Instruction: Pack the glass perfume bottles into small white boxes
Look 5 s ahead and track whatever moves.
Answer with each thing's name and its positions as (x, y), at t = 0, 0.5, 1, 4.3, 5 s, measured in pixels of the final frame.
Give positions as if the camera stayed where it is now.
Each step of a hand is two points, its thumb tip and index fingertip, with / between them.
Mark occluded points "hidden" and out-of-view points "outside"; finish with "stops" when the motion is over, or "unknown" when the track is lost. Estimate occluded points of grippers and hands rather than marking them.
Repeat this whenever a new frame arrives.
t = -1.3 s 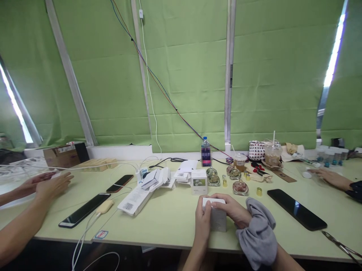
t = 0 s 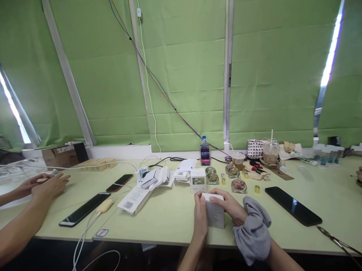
small white box with green picture: (214, 210) (210, 207) (207, 207) (199, 188) (199, 188)
white folding cardboard insert: (188, 165) (188, 165) (188, 165) (192, 157) (221, 211)
left hand: (202, 197)/(205, 194) (218, 216)/(207, 196) (201, 205)/(197, 189) (193, 168)/(183, 155) (184, 168)/(181, 165)
right hand: (210, 198)/(207, 197) (211, 198)/(209, 190) (215, 197)/(205, 193) (214, 183)/(213, 173) (224, 195)/(228, 185)

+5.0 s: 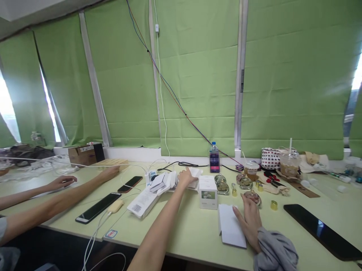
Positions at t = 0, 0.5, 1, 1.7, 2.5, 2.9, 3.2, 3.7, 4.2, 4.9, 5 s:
small white box with yellow flower picture: (191, 179) (201, 158) (218, 234) (209, 226) (209, 226) (210, 226) (213, 230) (209, 236) (209, 234) (227, 225) (227, 225)
white folding cardboard insert: (232, 224) (231, 226) (233, 219) stops
left hand: (193, 173)/(189, 170) (201, 173)/(192, 157) (200, 251)/(213, 213) (225, 254)/(217, 219) (226, 248)/(220, 219) (225, 245)/(219, 220) (212, 232)/(208, 217) (173, 220)/(173, 213) (182, 218)/(187, 212) (211, 229)/(203, 212) (219, 235)/(212, 215)
right hand: (235, 206)/(240, 195) (236, 213)/(232, 205) (238, 229)/(227, 217) (237, 227)/(231, 212) (241, 227)/(234, 214) (238, 226)/(234, 217) (226, 253)/(221, 218) (224, 252)/(215, 240) (222, 265)/(213, 243) (241, 224)/(237, 213) (241, 221)/(235, 213)

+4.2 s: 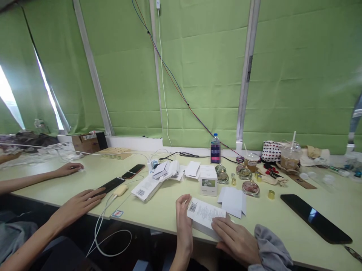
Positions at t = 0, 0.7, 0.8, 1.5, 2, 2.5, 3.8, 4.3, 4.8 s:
small white box with yellow flower picture: (208, 217) (225, 209) (225, 209) (220, 209) (221, 218) (224, 228) (225, 195) (219, 197) (221, 199)
left hand: (183, 202)/(188, 197) (210, 212)/(203, 198) (217, 218)/(211, 201) (214, 212)/(209, 202) (214, 216)/(208, 195) (217, 222)/(213, 197) (218, 188)/(219, 178) (212, 190)/(213, 182) (214, 194)/(215, 186)
right hand: (219, 243)/(211, 225) (238, 209)/(235, 200) (238, 206)/(233, 199) (232, 208)/(225, 200) (232, 211)/(229, 192) (235, 212)/(230, 200) (242, 186)/(236, 185) (233, 188)/(229, 186) (235, 182)/(228, 179)

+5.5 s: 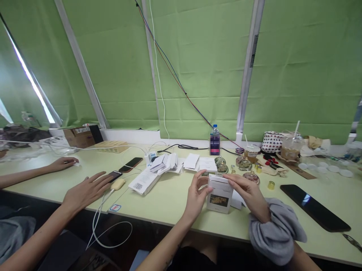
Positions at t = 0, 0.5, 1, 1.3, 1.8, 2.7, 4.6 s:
left hand: (212, 188)/(206, 171) (211, 187)/(212, 174) (210, 187)/(211, 177) (211, 187)/(212, 179) (209, 183)/(207, 175) (206, 181)/(207, 183) unknown
right hand: (229, 181)/(222, 177) (229, 182)/(222, 179) (229, 182)/(220, 179) (232, 183)/(219, 181) (234, 179)/(223, 172) (218, 197)/(219, 193) (224, 185)/(219, 177)

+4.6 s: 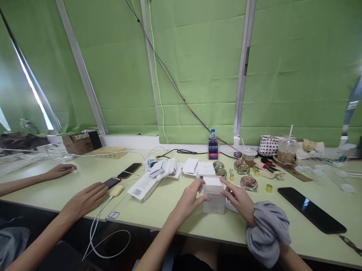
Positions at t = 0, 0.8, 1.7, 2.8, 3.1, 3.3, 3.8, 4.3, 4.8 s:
right hand: (222, 189)/(218, 181) (221, 189)/(217, 183) (221, 188)/(216, 185) (222, 188)/(216, 186) (222, 188)/(216, 186) (222, 188)/(217, 184) (222, 187)/(217, 182) (220, 198)/(223, 179) (219, 197)/(218, 187)

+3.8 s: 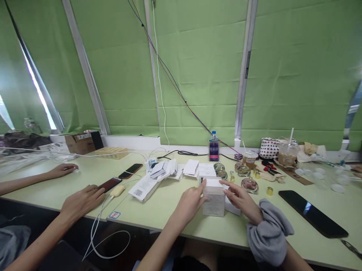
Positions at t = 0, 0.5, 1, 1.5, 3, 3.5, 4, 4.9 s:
small white box with yellow flower picture: (214, 199) (213, 200) (213, 199) (208, 194) stops
white folding cardboard insert: (232, 206) (232, 206) (232, 206) (231, 199) (231, 195) (233, 193) (243, 198) (240, 207)
left hand: (208, 199)/(206, 180) (209, 209)/(205, 190) (207, 208)/(209, 200) (202, 201)/(204, 195) (229, 238)/(226, 222) (235, 237)/(234, 213) (237, 223)/(237, 213) (237, 218)/(237, 206)
right hand: (223, 188)/(218, 183) (221, 200)/(224, 181) (220, 198)/(219, 188) (239, 212)/(232, 192) (236, 201)/(233, 199) (238, 192)/(239, 198) (248, 190)/(245, 189) (248, 196)/(241, 174)

